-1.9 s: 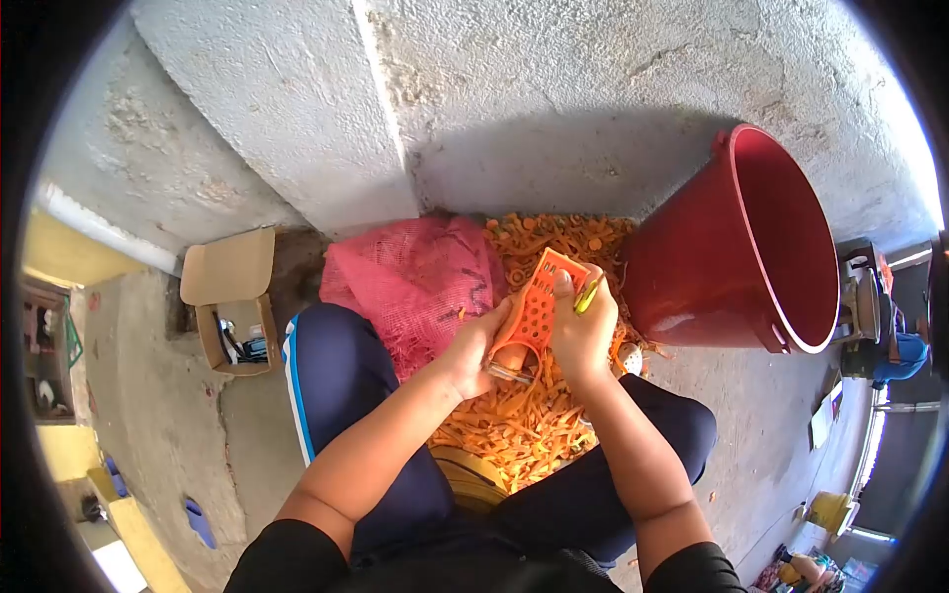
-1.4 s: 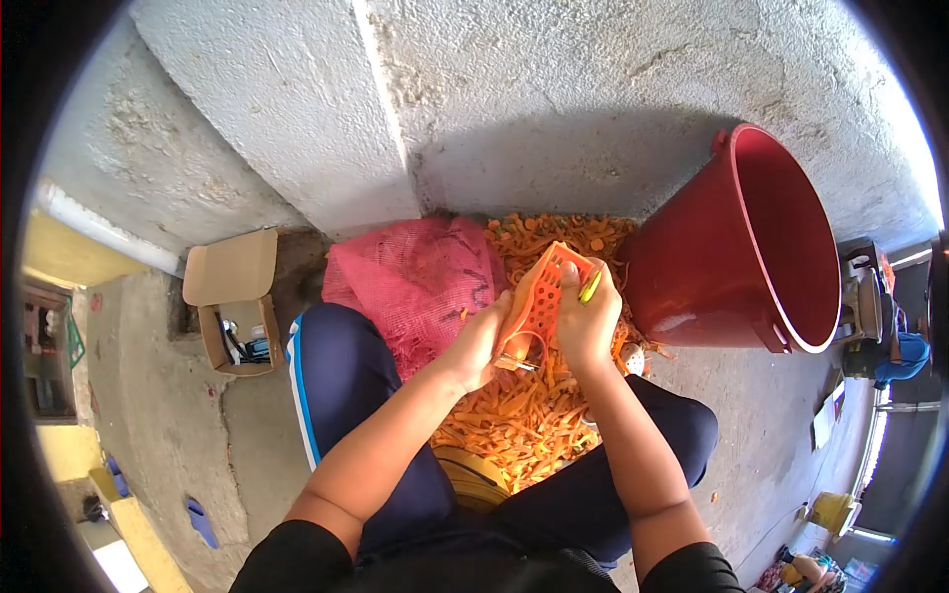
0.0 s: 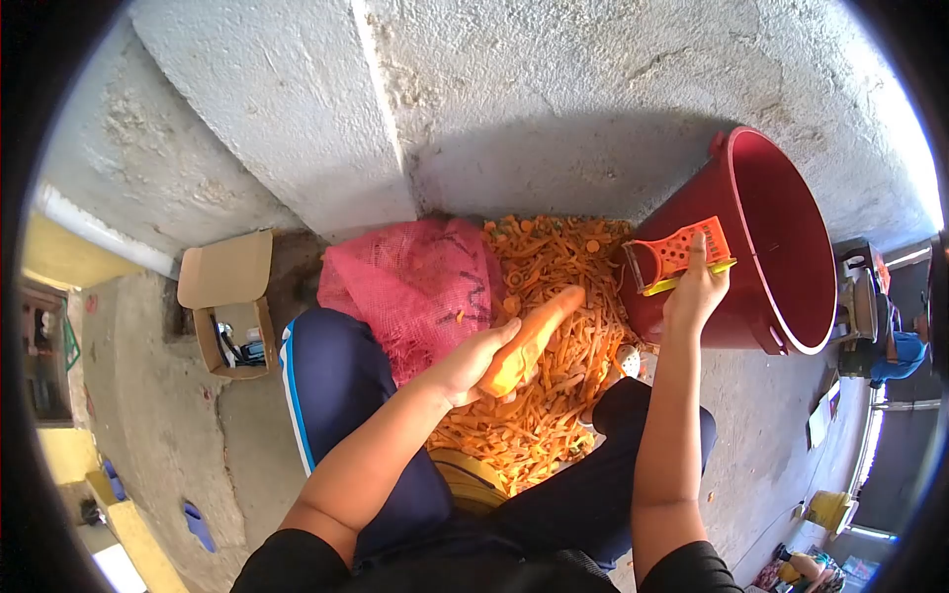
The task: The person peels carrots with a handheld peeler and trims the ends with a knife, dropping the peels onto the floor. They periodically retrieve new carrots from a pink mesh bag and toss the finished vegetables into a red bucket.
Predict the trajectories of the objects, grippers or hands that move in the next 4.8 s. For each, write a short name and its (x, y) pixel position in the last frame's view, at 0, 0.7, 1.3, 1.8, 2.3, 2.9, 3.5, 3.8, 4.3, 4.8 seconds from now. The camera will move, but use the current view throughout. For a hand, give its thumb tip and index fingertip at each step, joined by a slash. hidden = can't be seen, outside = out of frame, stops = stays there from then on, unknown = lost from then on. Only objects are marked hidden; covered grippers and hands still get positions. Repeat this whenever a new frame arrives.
orange plastic peeler: (678, 251) (543, 305) (671, 250) (531, 305) (658, 249) (525, 315) (641, 255) (535, 317) (647, 252) (622, 259)
knife with yellow-green handle: (706, 271) (599, 287) (699, 272) (592, 286) (689, 264) (593, 288) (675, 264) (609, 295) (692, 250) (682, 259)
carrot: (531, 339) (515, 342) (507, 322) (496, 309) (519, 334) (501, 316) (527, 336) (503, 342) (536, 345) (525, 313)
left hand: (515, 317)/(547, 340) (507, 303)/(538, 317) (519, 345)/(517, 315) (482, 292)/(514, 300) (503, 316)/(533, 335) (483, 300)/(515, 300) (507, 316)/(534, 345) (504, 301)/(533, 313) (521, 327)/(540, 351) (526, 370)/(524, 326)
right hand: (701, 233)/(701, 236) (557, 275)/(559, 268) (696, 234)/(695, 237) (538, 278)/(537, 267) (679, 229)/(675, 232) (534, 284)/(532, 277) (658, 234)/(656, 237) (543, 287)/(546, 273) (666, 232)/(671, 231) (637, 237)/(637, 235)

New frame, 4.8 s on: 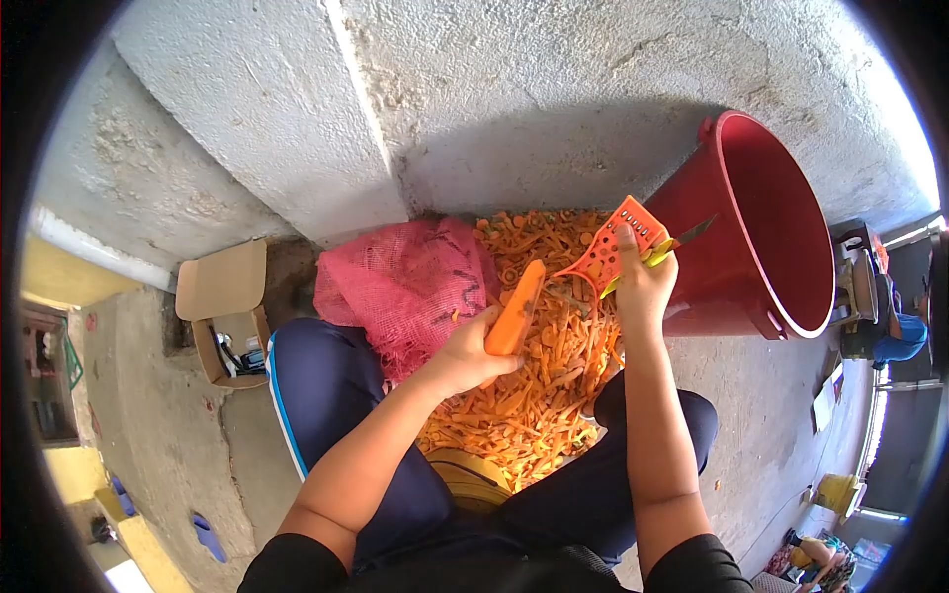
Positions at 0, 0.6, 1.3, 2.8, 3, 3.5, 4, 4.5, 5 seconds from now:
orange plastic peeler: (611, 249) (599, 259) (535, 300) (520, 303) (560, 272) (620, 258) (554, 354) (564, 374) (518, 410)
knife with yellow-green handle: (672, 246) (663, 256) (598, 277) (574, 286) (619, 259) (663, 251) (549, 317) (559, 335) (559, 327)
carrot: (516, 308) (511, 325) (506, 343) (496, 344) (509, 343) (517, 318) (501, 313) (517, 345) (513, 364)
left hand: (519, 366)/(515, 322) (502, 309)/(526, 330) (499, 302)/(533, 317) (486, 295)/(518, 300) (500, 307)/(531, 330) (507, 358)/(508, 327) (511, 352)/(498, 333) (518, 389)/(505, 371) (540, 391)/(548, 353)
right hand: (625, 226)/(625, 225) (615, 233)/(613, 229) (550, 270)/(551, 263) (527, 274)/(532, 259) (568, 246)/(572, 241) (632, 232)/(630, 224) (543, 336)/(550, 323) (540, 346)/(548, 341) (504, 353)/(484, 343)

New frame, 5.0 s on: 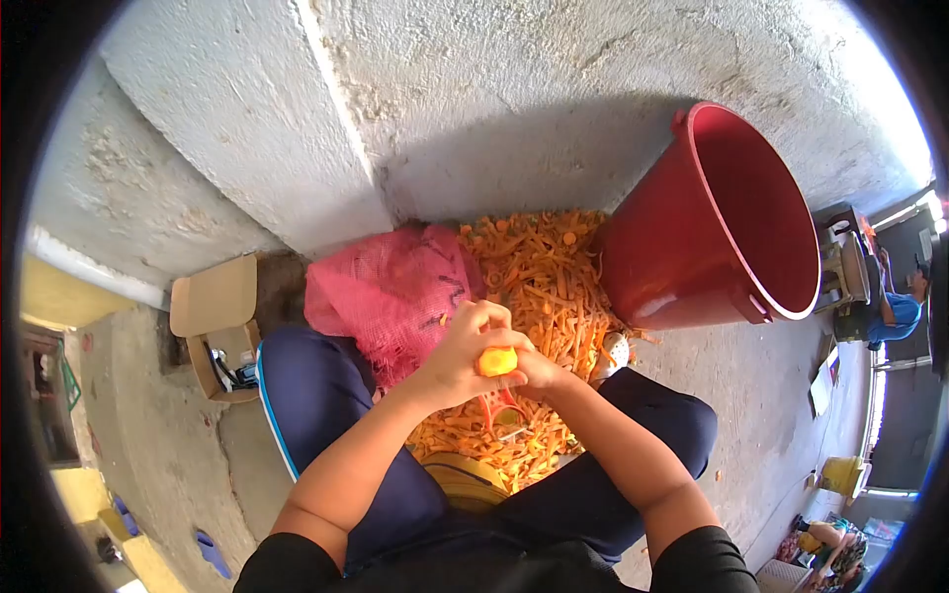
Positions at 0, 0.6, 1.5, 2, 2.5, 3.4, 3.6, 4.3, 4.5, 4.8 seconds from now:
orange plastic peeler: (503, 405) (509, 318) (533, 396) (528, 399) (530, 417) (583, 398) (578, 394) (535, 343) (533, 335) (526, 333)
knife with yellow-green handle: (538, 321) (538, 312) (518, 348) (519, 350) (528, 352) (545, 357) (541, 351) (509, 326) (510, 318) (506, 318)
carrot: (497, 360) (492, 347) (485, 338) (488, 344) (508, 382) (742, 236) hidden hidden hidden hidden
pink mesh bag: (393, 294) (393, 294) (393, 294) (393, 294) (393, 294) (403, 312) (400, 311) (399, 301) (400, 304) (398, 315)
left hand: (521, 382)/(525, 345) (492, 378)/(486, 341) (496, 366)/(492, 336) (494, 372)/(493, 344) (515, 411)/(516, 380) (412, 352)/(405, 350) (411, 363)/(410, 349) (401, 279)/(402, 280) (377, 303)/(375, 305) (356, 338)/(351, 341)
right hand: (486, 349)/(467, 341) (509, 318)/(498, 317) (504, 357)/(513, 355) (514, 356)/(520, 356) (510, 390)/(515, 386) (558, 364)/(572, 365) (564, 361)/(569, 356) (527, 324)/(533, 319) (528, 316)/(533, 312) (523, 316)/(527, 310)

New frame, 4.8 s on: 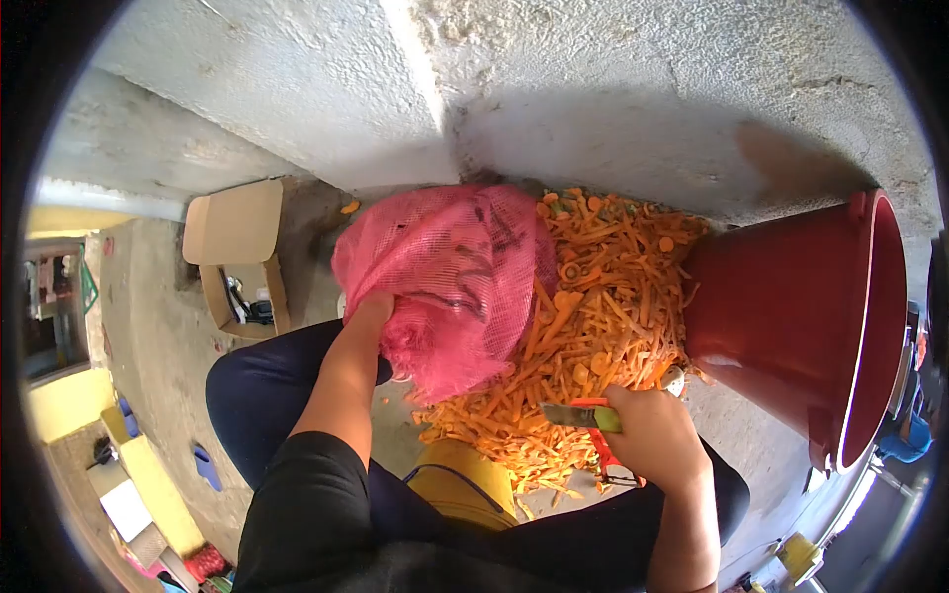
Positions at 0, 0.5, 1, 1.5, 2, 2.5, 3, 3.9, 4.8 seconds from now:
orange plastic peeler: (607, 448) (589, 427) (587, 423) (646, 441) (635, 514) (635, 508) (756, 434) (773, 427) (742, 453)
knife with yellow-green handle: (589, 417) (578, 404) (576, 401) (713, 386) (719, 488) (746, 493) (809, 442) (815, 443) (812, 470)
carrot: hidden hidden hidden (491, 384) (538, 531) (578, 508) (605, 507) (591, 520) (583, 500)
pink mesh bag: (445, 282) (445, 281) (445, 281) (442, 306) stops
left hand: (390, 299)/(384, 298) (390, 286)/(385, 285) (391, 292)/(385, 291) (494, 408)/(502, 383) (508, 518)/(561, 505) (580, 472)/(619, 493) (589, 495)/(620, 504) (583, 499)/(610, 502) (581, 484)/(606, 485)
right hand: (611, 424)/(618, 414) (596, 407)/(605, 397) (590, 403)/(604, 396) (669, 395)/(655, 390) (665, 489)/(654, 479) (702, 489)/(715, 462) (806, 426)/(818, 422) (820, 419)/(829, 416) (795, 444)/(802, 432)

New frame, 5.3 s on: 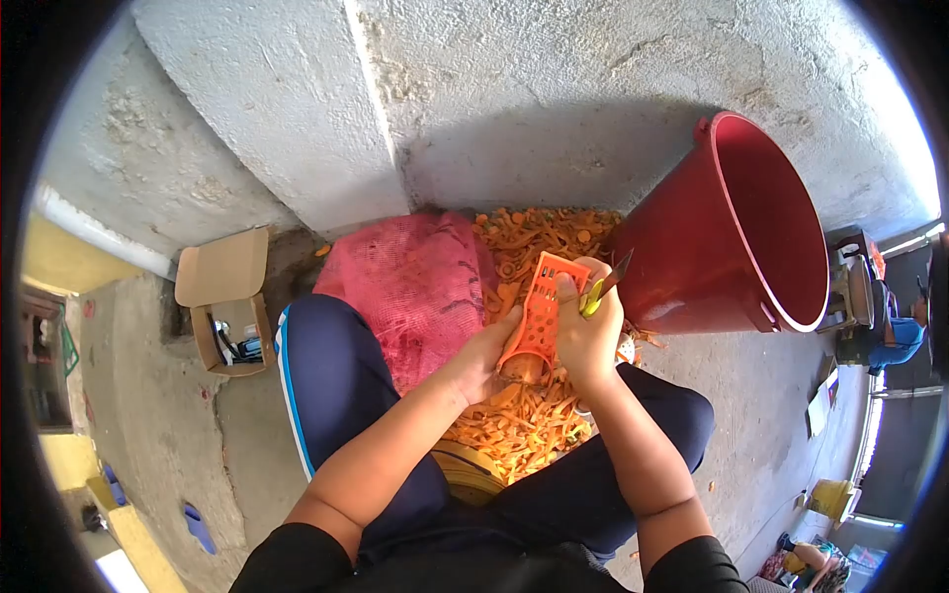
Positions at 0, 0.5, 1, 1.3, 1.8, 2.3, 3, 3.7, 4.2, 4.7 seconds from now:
orange plastic peeler: (541, 314) (555, 308) (538, 315) (642, 243) (532, 319) (532, 315) (541, 317) (548, 317) (605, 263) (544, 316)
knife with yellow-green handle: (605, 286) (631, 275) (597, 284) (687, 242) (590, 288) (596, 284) (614, 285) (620, 284) (670, 248) (606, 277)
carrot: (522, 360) (512, 324) (520, 353) (525, 347) (515, 360) (509, 355) (515, 345) (513, 338) (519, 350) (512, 342)
left hand: (517, 311)/(547, 318) (504, 302)/(536, 311) (510, 305)/(544, 315) (514, 324)/(539, 339) (506, 309)/(536, 318) (506, 312)/(533, 322) (510, 316)/(542, 331) (508, 310)/(540, 326) (515, 325)/(537, 344) (508, 304)/(540, 313)
right hand: (562, 278)/(574, 265) (575, 266)/(579, 256) (558, 273)/(570, 261) (667, 219)/(671, 222) (555, 274)/(565, 265) (552, 275)/(564, 263) (566, 273)/(574, 266) (569, 276)/(578, 269) (632, 236)/(636, 233) (562, 274)/(571, 269)

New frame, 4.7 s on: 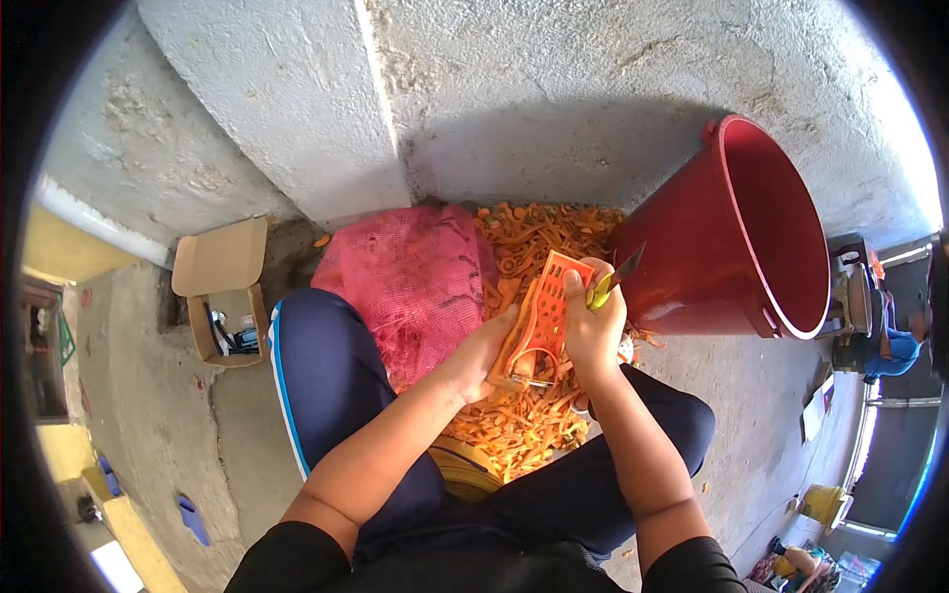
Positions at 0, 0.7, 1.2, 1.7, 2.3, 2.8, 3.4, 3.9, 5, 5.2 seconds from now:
orange plastic peeler: (549, 316) (540, 315) (632, 255) (575, 283) (527, 322) (590, 275) (533, 319) (607, 257) (528, 315) (533, 314)
knife with yellow-green handle: (612, 279) (606, 270) (671, 254) (635, 260) (576, 293) (657, 260) (577, 293) (668, 247) (583, 285) (599, 282)
carrot: (515, 341) (506, 347) (526, 366) (506, 344) (509, 362) (503, 339) (516, 360) (512, 343) (508, 358) (509, 360)
left hand: (512, 303)/(544, 312) (504, 313)/(533, 324) (520, 335)/(543, 365) (514, 319)/(529, 324) (507, 319)/(532, 325) (493, 312)/(518, 324) (511, 318)/(536, 322) (518, 336)/(529, 336) (504, 317)/(531, 320) (509, 319)/(534, 320)
right hand: (568, 274)/(577, 269) (544, 277)/(547, 266) (647, 235)/(652, 238) (585, 256)/(587, 250) (535, 288)/(543, 277) (608, 248)/(610, 252) (544, 283)/(552, 279) (628, 234)/(627, 232) (542, 278)/(542, 272) (548, 274)/(546, 270)

